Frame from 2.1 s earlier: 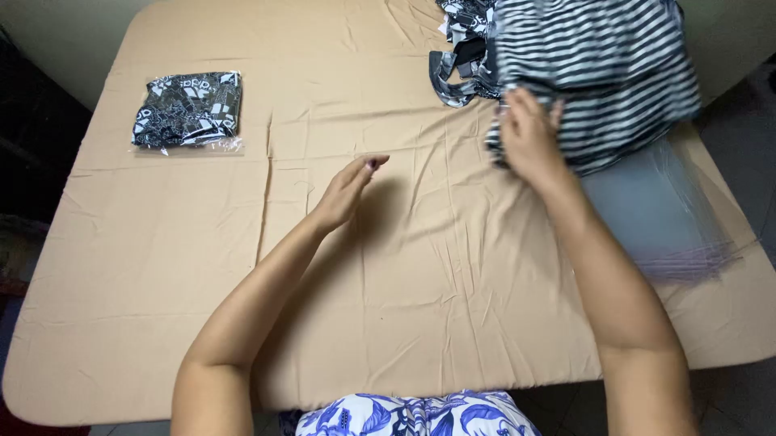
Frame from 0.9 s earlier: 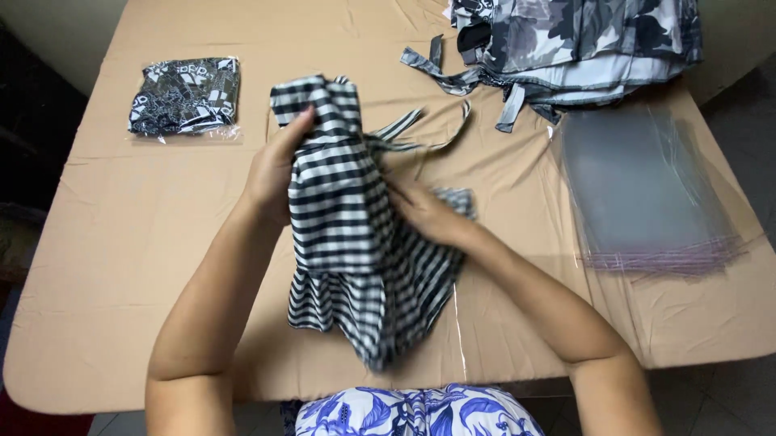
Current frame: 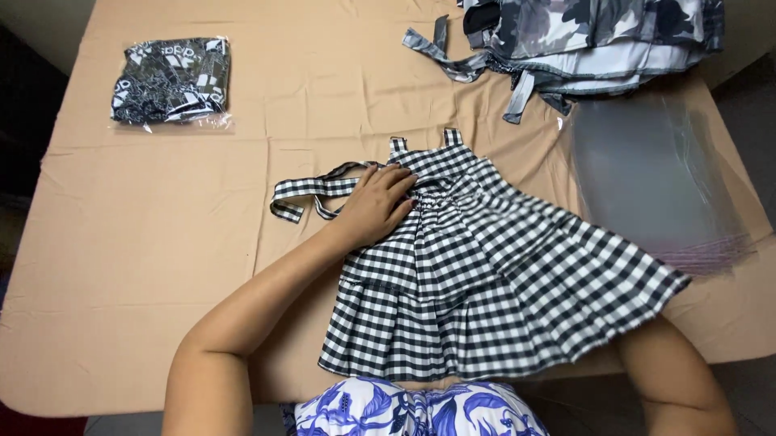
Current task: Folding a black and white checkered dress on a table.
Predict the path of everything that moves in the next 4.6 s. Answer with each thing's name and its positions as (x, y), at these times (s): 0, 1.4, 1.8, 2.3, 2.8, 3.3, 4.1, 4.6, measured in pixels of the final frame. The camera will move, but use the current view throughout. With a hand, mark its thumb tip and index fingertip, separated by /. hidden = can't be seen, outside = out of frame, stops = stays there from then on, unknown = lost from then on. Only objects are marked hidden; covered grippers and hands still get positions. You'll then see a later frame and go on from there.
black and white checkered dress: (467, 266) (404, 254) (400, 257) (409, 255) (410, 260) (413, 260) (425, 247) (425, 250)
gray camouflage-print dress: (597, 36) (597, 36) (597, 36) (597, 36) (597, 36) (597, 36) (614, 16) (620, 18)
left hand: (412, 203)/(417, 178) (353, 188)/(315, 195) (333, 198)/(317, 195) (426, 131)/(417, 131) (382, 67)/(380, 57) (402, 91)/(408, 97) (391, 118)/(399, 128) (390, 118)/(398, 125)
right hand: (490, 179)/(480, 169) (422, 89)/(408, 99) (439, 94)/(424, 100) (433, 115)/(423, 122) (415, 131)/(410, 128) (410, 136)/(399, 135) (651, 36)/(639, 49) outside/(716, 14)

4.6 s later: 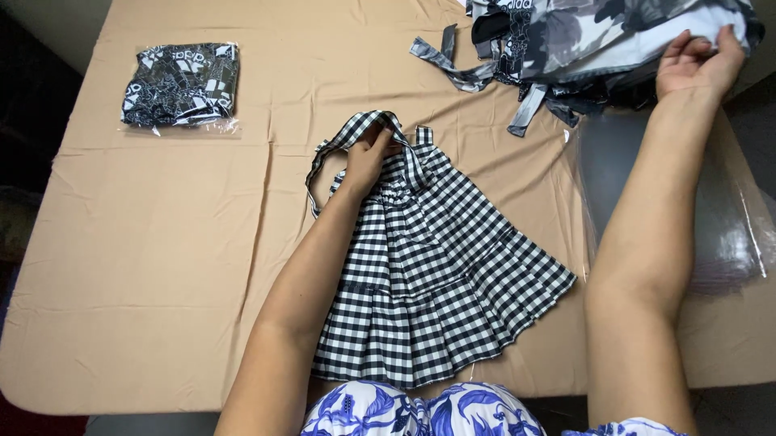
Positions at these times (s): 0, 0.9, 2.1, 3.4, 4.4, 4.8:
black and white checkered dress: (421, 260) (417, 263) (407, 272) (412, 277) stops
gray camouflage-print dress: (624, 36) (635, 60) stops
left hand: (390, 130)/(398, 136) (398, 114)/(408, 118) (383, 41)/(385, 47) (408, 125)/(406, 123) (394, 117)/(393, 143) (402, 150)/(391, 159)
right hand: (728, 21)/(721, 35) (534, 72)/(536, 55) (415, 153)/(403, 153) (424, 152)/(420, 150) (420, 157)/(406, 133) (403, 160)/(405, 133)

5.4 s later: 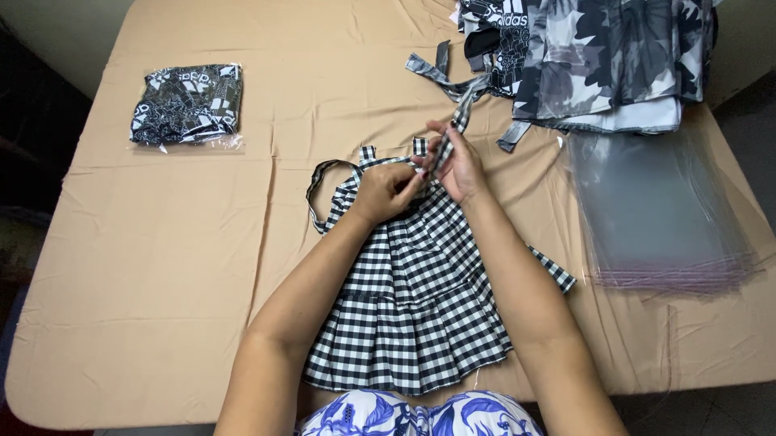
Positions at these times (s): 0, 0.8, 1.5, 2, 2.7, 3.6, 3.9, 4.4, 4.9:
left hand: (422, 176)/(412, 189) (415, 142)/(419, 137) (415, 138)/(418, 136) (423, 140)/(421, 138) (420, 129)/(415, 124) (400, 153)/(393, 135) (404, 157)/(400, 134) (407, 151)/(409, 140) (397, 146)/(398, 141)
right hand: (450, 125)/(431, 123) (439, 137)/(427, 124) (448, 128)/(429, 125) (452, 127)/(429, 125) (450, 125)/(426, 124) (416, 146)/(416, 133) (409, 152)/(410, 144) (413, 147)/(413, 140) (425, 137)/(419, 145)

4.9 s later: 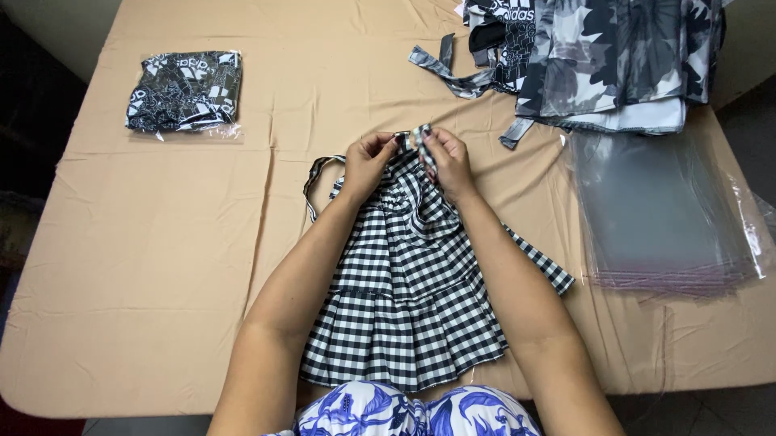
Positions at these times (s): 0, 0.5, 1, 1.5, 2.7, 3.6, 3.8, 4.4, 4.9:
left hand: (399, 140)/(400, 135) (402, 142)/(405, 134) (405, 145)/(409, 136) (409, 151)/(412, 144) (402, 141)/(404, 132) (407, 148)/(409, 138) (405, 144)/(410, 139) (414, 154)/(415, 147) (391, 136)/(396, 130)
right hand: (428, 132)/(421, 140) (405, 147)/(404, 159) (413, 144)/(418, 132) (416, 144)/(413, 139) (410, 142)/(417, 127) (410, 143)/(415, 131) (412, 142)/(416, 130) (424, 129)/(424, 136) (403, 153)/(407, 145)

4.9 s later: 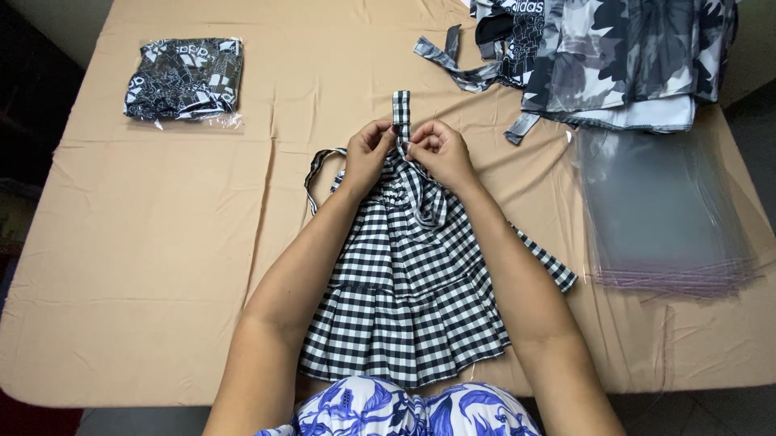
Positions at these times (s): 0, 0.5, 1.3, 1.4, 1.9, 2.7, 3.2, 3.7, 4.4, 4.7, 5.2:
left hand: (395, 128)/(400, 122) (406, 135)/(407, 124) (407, 137)/(408, 127) (407, 137)/(407, 129) (407, 143)/(406, 137) (407, 142)/(406, 135) (412, 145)/(410, 137) (407, 142)/(408, 134) (412, 147)/(413, 139) (411, 148)/(413, 141) (416, 153)/(420, 145)
right hand: (407, 147)/(411, 138) (416, 136)/(418, 130) (417, 132)/(416, 136) (415, 133)/(415, 137) (416, 139)/(420, 145) (418, 132)/(419, 133) (416, 142)/(422, 146) (417, 137)/(420, 145) (414, 137)/(412, 131) (414, 137)/(416, 131) (421, 136)/(420, 131)

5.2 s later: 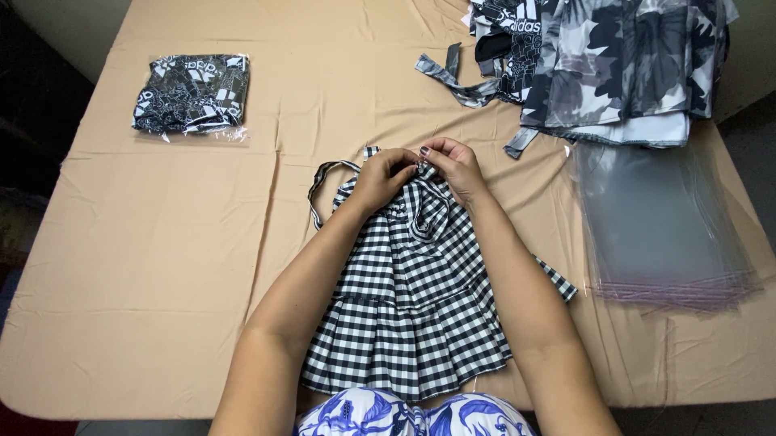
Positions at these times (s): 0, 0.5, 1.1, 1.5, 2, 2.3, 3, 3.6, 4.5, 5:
left hand: (419, 167)/(423, 159) (411, 158)/(412, 150) (411, 161)/(412, 152) (413, 162)/(415, 153) (412, 162)/(416, 152) (411, 162)/(416, 154) (415, 165)/(419, 156) (415, 166)/(417, 156) (411, 154)/(410, 154) (409, 152)/(411, 152)

